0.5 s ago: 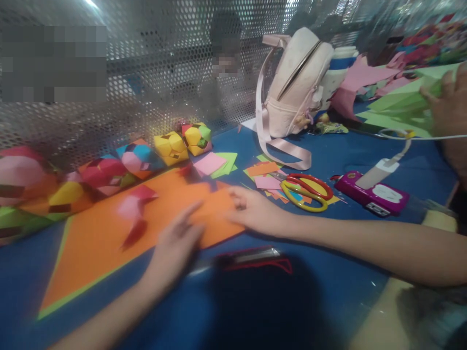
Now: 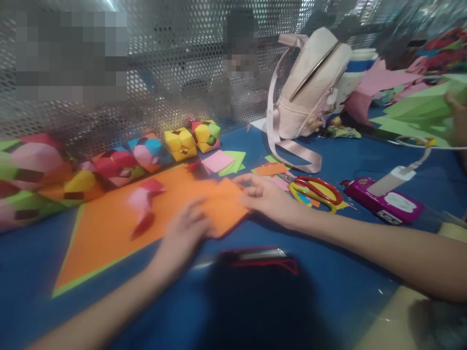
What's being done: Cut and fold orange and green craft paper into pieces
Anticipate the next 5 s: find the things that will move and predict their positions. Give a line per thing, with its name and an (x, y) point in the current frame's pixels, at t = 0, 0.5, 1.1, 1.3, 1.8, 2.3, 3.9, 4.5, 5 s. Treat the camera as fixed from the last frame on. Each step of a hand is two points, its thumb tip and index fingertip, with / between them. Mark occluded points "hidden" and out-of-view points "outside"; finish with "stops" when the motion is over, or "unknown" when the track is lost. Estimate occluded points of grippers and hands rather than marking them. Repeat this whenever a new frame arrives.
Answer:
small orange paper square: (223, 206) (253, 154) (220, 155) stops
red folded paper piece: (194, 168) (194, 168) (194, 168) (194, 168) (194, 168) (194, 168) (190, 169) (221, 155) (215, 156)
left hand: (213, 219)/(205, 199) (210, 256)/(228, 253) (217, 270)/(235, 271) (218, 270)/(236, 272) (226, 270)/(247, 266) (227, 271)/(249, 266) (235, 276)/(239, 272) (235, 273)/(242, 268) (192, 231)/(200, 228)
right hand: (234, 203)/(232, 185) (261, 152)/(266, 153) (230, 151)/(222, 152) (229, 159)/(228, 159) (210, 213)/(205, 195) (209, 205)/(194, 180) (188, 167)/(192, 171) (222, 155)/(219, 157) (212, 200)/(206, 193)

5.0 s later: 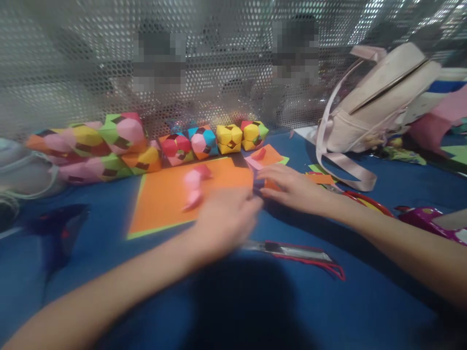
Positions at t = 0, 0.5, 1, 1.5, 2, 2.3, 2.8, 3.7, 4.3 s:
creased small orange paper square: (277, 190) (277, 190) (280, 170) (277, 180) (265, 227) (266, 228) (261, 209) (260, 210) (258, 204)
red folded paper piece: (259, 154) (259, 154) (259, 154) (259, 154) (259, 154) (259, 154) (259, 154) (252, 144) (248, 151)
narrow pink folded paper piece: (193, 200) (210, 192) (228, 184) (232, 186) (225, 187) stops
left hand: (249, 211)/(250, 211) (205, 200)/(197, 204) (228, 193)/(227, 193) (238, 202)/(233, 193) (260, 221)/(261, 222) (260, 224)/(257, 212) (256, 210)/(243, 199) (245, 208)/(235, 203) (248, 207)/(238, 200)
right hand: (260, 190)/(253, 184) (301, 174)/(290, 174) (290, 177)/(295, 186) (288, 181)/(290, 184) (276, 217)/(270, 213) (273, 221)/(265, 213) (274, 201)/(275, 195) (257, 149)/(251, 151) (255, 193)/(254, 192)

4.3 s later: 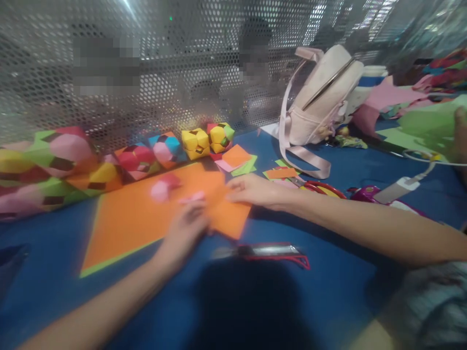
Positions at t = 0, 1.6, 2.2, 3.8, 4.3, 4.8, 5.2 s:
small orange paper square: (236, 156) (236, 156) (245, 146) (257, 202) (256, 205) (256, 218) (248, 207)
creased small orange paper square: (228, 211) (231, 157) (243, 146) (239, 203) (240, 205) (241, 216) (238, 206)
small pink paper squares: (225, 165) (225, 165) (233, 154) (240, 195) (244, 197) (244, 215) (241, 203)
small green paper squares: (246, 167) (246, 167) (248, 162) (257, 197) (261, 193) (256, 218) (258, 203)
left hand: (216, 218)/(208, 210) (215, 218)/(212, 215) (217, 219)/(214, 216) (224, 207)/(221, 198) (232, 219)/(223, 206) (235, 222)/(235, 218) (230, 213)/(231, 206)
right hand: (224, 201)/(223, 200) (231, 159)/(237, 158) (246, 152)/(247, 146) (243, 202)/(240, 194) (239, 209)/(238, 196) (244, 220)/(241, 214) (243, 209)/(238, 202)

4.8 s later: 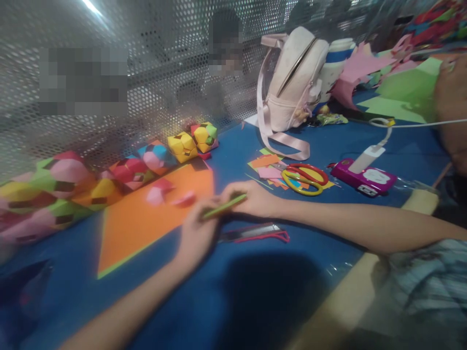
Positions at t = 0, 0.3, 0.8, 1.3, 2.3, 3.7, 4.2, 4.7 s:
small orange paper square: (224, 205) (224, 197) (221, 196) (219, 195) hidden hidden (221, 157) (221, 157)
creased small orange paper square: (224, 206) (224, 198) (221, 197) (219, 196) hidden hidden (221, 157) (221, 157)
small pink paper squares: (224, 205) (224, 195) (221, 193) hidden hidden hidden hidden hidden
small green paper squares: (224, 205) (226, 192) (222, 191) hidden hidden hidden hidden hidden
cut orange paper sheet: (195, 185) (195, 185) (195, 185) (195, 185) (195, 185) (169, 185) (164, 180) (159, 174)
left hand: (220, 212)/(220, 209) (217, 206)/(218, 200) (215, 206)/(219, 198) (214, 207)/(211, 208) (224, 217)/(228, 214) (173, 192)/(176, 189) unknown
right hand: (228, 210)/(224, 205) (229, 201)/(224, 195) (230, 200)/(225, 195) (228, 196)/(222, 190) (214, 166)/(207, 159) (180, 165)/(191, 171) (206, 186)/(202, 179) (184, 150)/(184, 155)

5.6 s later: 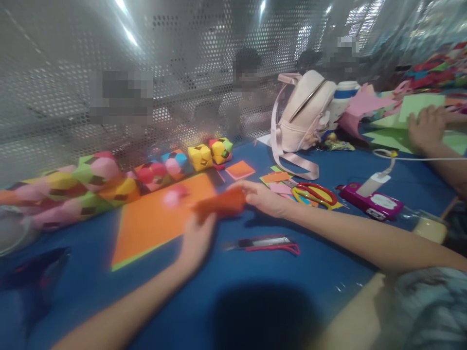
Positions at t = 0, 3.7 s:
cut orange paper sheet: (220, 203) (116, 222)
right hand: (237, 203)/(228, 194) (227, 178)/(229, 176)

